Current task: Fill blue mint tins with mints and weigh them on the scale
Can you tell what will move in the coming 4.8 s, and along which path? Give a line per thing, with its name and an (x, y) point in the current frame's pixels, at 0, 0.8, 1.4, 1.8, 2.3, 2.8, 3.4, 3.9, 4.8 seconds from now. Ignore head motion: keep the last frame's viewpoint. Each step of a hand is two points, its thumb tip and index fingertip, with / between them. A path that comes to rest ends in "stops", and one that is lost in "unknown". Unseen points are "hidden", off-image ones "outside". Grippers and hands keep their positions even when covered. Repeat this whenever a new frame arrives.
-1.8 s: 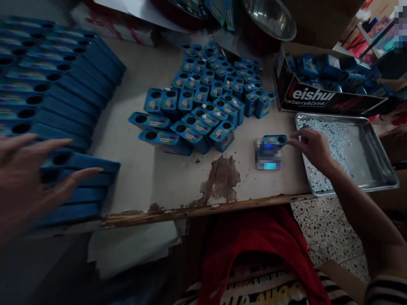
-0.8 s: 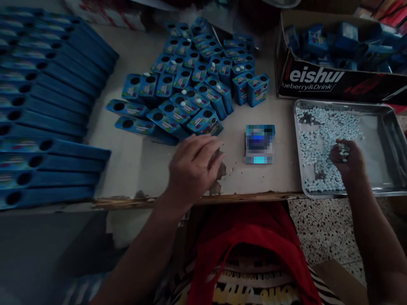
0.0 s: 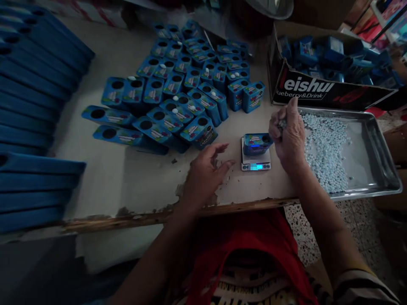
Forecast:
blue mint tin: (258, 142) (258, 142) (260, 142) (259, 142) (259, 142) (257, 142) (257, 142) (257, 142) (213, 173)
blue mint tin: (253, 96) (253, 96) (253, 96) (253, 96) (253, 96) (253, 96) (253, 96) (254, 111) (257, 150)
handful of mints: (282, 125) (313, 138) (305, 146) (311, 142) (305, 147) hidden hidden hidden hidden
left hand: (233, 158)/(228, 143) (228, 155)/(224, 143) (251, 138)/(251, 135) (254, 138)/(254, 136) (253, 133)/(256, 135) (240, 137)/(242, 129) (230, 146)/(230, 138) (244, 150)/(238, 124) (223, 176)/(212, 162)
right hand: (290, 90)/(282, 117) (319, 117)/(318, 128) (306, 137)/(303, 140) (312, 135)/(310, 138) (302, 135)/(300, 136) (264, 134)/(261, 134) (280, 91)/(279, 99) unknown

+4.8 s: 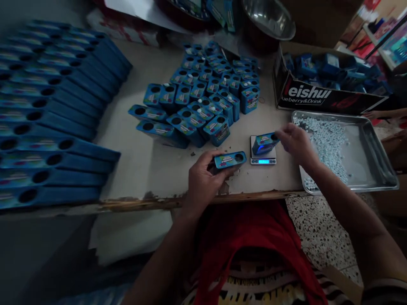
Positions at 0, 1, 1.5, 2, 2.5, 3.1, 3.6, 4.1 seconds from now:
blue mint tin: (229, 162) (193, 165) (195, 163) (183, 162) (170, 160) (187, 156) (200, 157) (203, 158)
handful of mints: hidden (221, 150) hidden hidden hidden (230, 170) (234, 170) (236, 168)
left hand: (237, 165)/(226, 154) (200, 170)/(193, 159) (202, 169)/(194, 157) (192, 167)/(183, 155) (175, 162)/(179, 153) (188, 164)/(192, 151) (200, 167)/(212, 157) (207, 172)/(219, 160)
right hand: (270, 132)/(280, 137) (214, 144)/(207, 141) (178, 146)/(198, 155) (198, 131)/(210, 134) (211, 155)/(217, 159) (220, 156)/(222, 161) (226, 152)/(228, 162) (223, 156)/(226, 163)

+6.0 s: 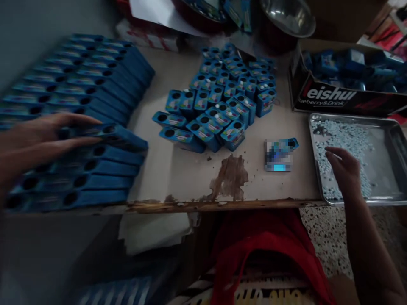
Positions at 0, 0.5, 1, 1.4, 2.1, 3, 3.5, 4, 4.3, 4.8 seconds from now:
blue mint tin: (165, 159) (152, 142) stops
blue mint tin: (284, 147) (284, 147) (284, 147) (308, 145) (338, 155) (279, 146) stops
handful of mints: hidden hidden hidden (351, 153) (364, 152) (329, 158) (313, 145) hidden hidden hidden
right hand: (324, 153)/(323, 150) (321, 172)/(326, 149) (317, 174)/(316, 171) (353, 142)/(351, 148) (389, 127)/(370, 143) (326, 144)/(321, 151) (301, 132)/(302, 136) (292, 134)/(296, 134) (290, 133)/(297, 134) (292, 141)/(286, 143)

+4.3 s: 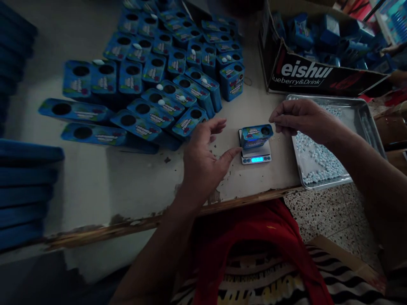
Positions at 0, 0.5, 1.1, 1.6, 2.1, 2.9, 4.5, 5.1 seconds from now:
blue mint tin: (257, 136) (257, 136) (257, 136) (257, 136) (256, 134) (273, 140) hidden hidden
blue mint tin: (231, 80) (231, 80) (231, 80) (231, 80) (231, 80) (231, 80) (269, 133) (260, 135)
left hand: (240, 146)/(225, 120) (247, 147)/(236, 122) (239, 151)/(229, 125) (246, 147)/(247, 118) (252, 147)/(252, 118) (264, 139)/(270, 133) unknown
right hand: (264, 121)/(272, 122) (268, 129)/(261, 132) (281, 118)/(286, 115) (305, 140)/(305, 140) (270, 120)/(279, 125) (285, 142)/(285, 136) (272, 133)/(273, 134) (310, 156)/(320, 137)

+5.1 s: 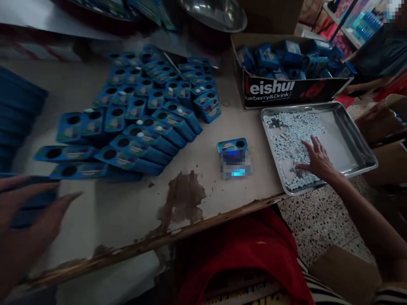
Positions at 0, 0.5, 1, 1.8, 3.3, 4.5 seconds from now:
blue mint tin: (232, 149) (232, 149) (232, 149) (270, 147) (232, 153) (232, 153)
handful of mints: hidden hidden (306, 141) (290, 133) (250, 133) hidden
right hand: (295, 161)/(301, 141) (292, 151)/(296, 152) (304, 130)/(310, 138) (303, 107)/(287, 122) (237, 139)/(244, 137) (258, 136)/(263, 134)

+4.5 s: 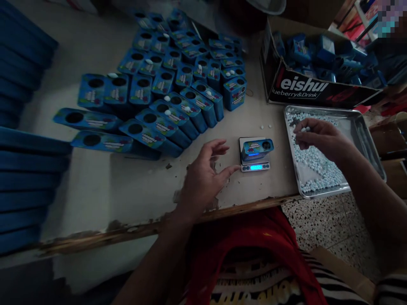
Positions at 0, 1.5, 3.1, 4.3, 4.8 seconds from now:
blue mint tin: (258, 148) (250, 146) (256, 150) outside outside
left hand: (238, 165)/(225, 142) (253, 155)/(241, 141) (244, 158)/(238, 133) outside outside
right hand: (292, 137)/(294, 135) (308, 145)/(306, 138) (308, 141)/(306, 140) unknown

